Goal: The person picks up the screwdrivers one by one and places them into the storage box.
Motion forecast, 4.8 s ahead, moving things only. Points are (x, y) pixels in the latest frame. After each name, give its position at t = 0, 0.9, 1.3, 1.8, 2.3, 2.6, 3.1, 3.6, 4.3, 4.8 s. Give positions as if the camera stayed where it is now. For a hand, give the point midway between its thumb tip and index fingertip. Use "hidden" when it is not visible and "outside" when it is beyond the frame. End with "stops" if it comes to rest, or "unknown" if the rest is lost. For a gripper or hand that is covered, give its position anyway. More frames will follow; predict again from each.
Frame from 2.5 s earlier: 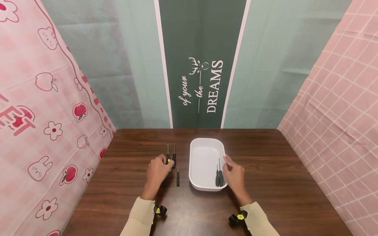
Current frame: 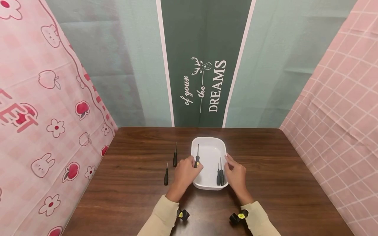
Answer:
black and yellow screwdriver: (197, 160) (205, 160) (207, 162) (209, 163) (211, 165) (212, 167) (213, 169) (213, 171) stops
left hand: (200, 168) (208, 168) (211, 169) (213, 170) (214, 172) (215, 174) (216, 176) (216, 178) stops

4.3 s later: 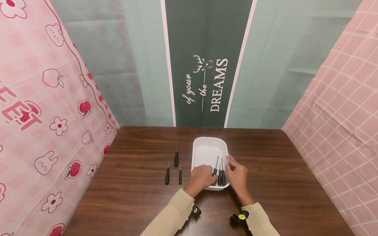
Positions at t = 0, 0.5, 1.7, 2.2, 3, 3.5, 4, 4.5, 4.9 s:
left hand: (217, 180) (216, 179) (218, 179) (217, 177) (217, 172) (214, 174) (207, 172) (197, 174) (191, 175)

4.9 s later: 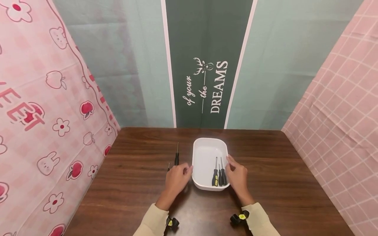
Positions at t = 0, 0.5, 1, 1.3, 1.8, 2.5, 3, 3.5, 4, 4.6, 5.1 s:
left hand: (193, 173) (185, 173) (179, 172) (176, 172) (174, 175) (171, 174) (171, 177) (171, 177) (170, 178) (170, 177) (172, 175)

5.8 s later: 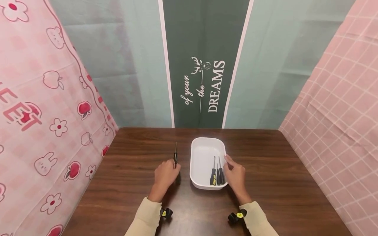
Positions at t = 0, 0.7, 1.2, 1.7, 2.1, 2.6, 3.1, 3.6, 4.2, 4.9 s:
short black screwdriver with rounded handle: (175, 165) (184, 158) (190, 156) (197, 156) (202, 158) (207, 161) (210, 163) (211, 167) stops
left hand: (178, 169) (187, 164) (194, 161) (201, 161) (206, 163) (211, 165) (214, 168) (216, 171) (215, 173) (214, 173)

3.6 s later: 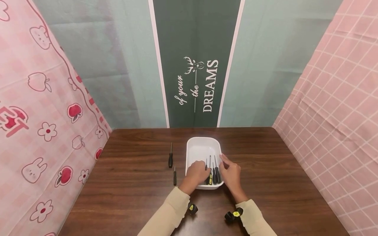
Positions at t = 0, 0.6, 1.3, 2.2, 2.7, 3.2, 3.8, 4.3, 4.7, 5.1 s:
short black screwdriver with rounded handle: (206, 168) (206, 169) (207, 170) (207, 174) (207, 175) (208, 180) (205, 177) stops
left hand: (211, 172) (210, 173) (209, 174) (209, 176) (209, 175) (212, 172) (211, 169) (211, 168) (210, 167) (207, 165)

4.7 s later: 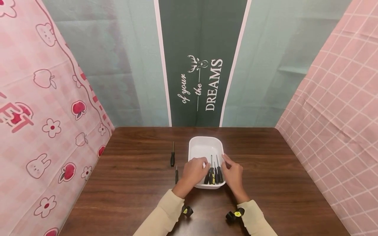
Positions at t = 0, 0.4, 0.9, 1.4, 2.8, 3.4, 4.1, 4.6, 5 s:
left hand: (212, 167) (210, 165) (205, 166) (202, 167) (186, 172) (181, 176) (179, 182) stops

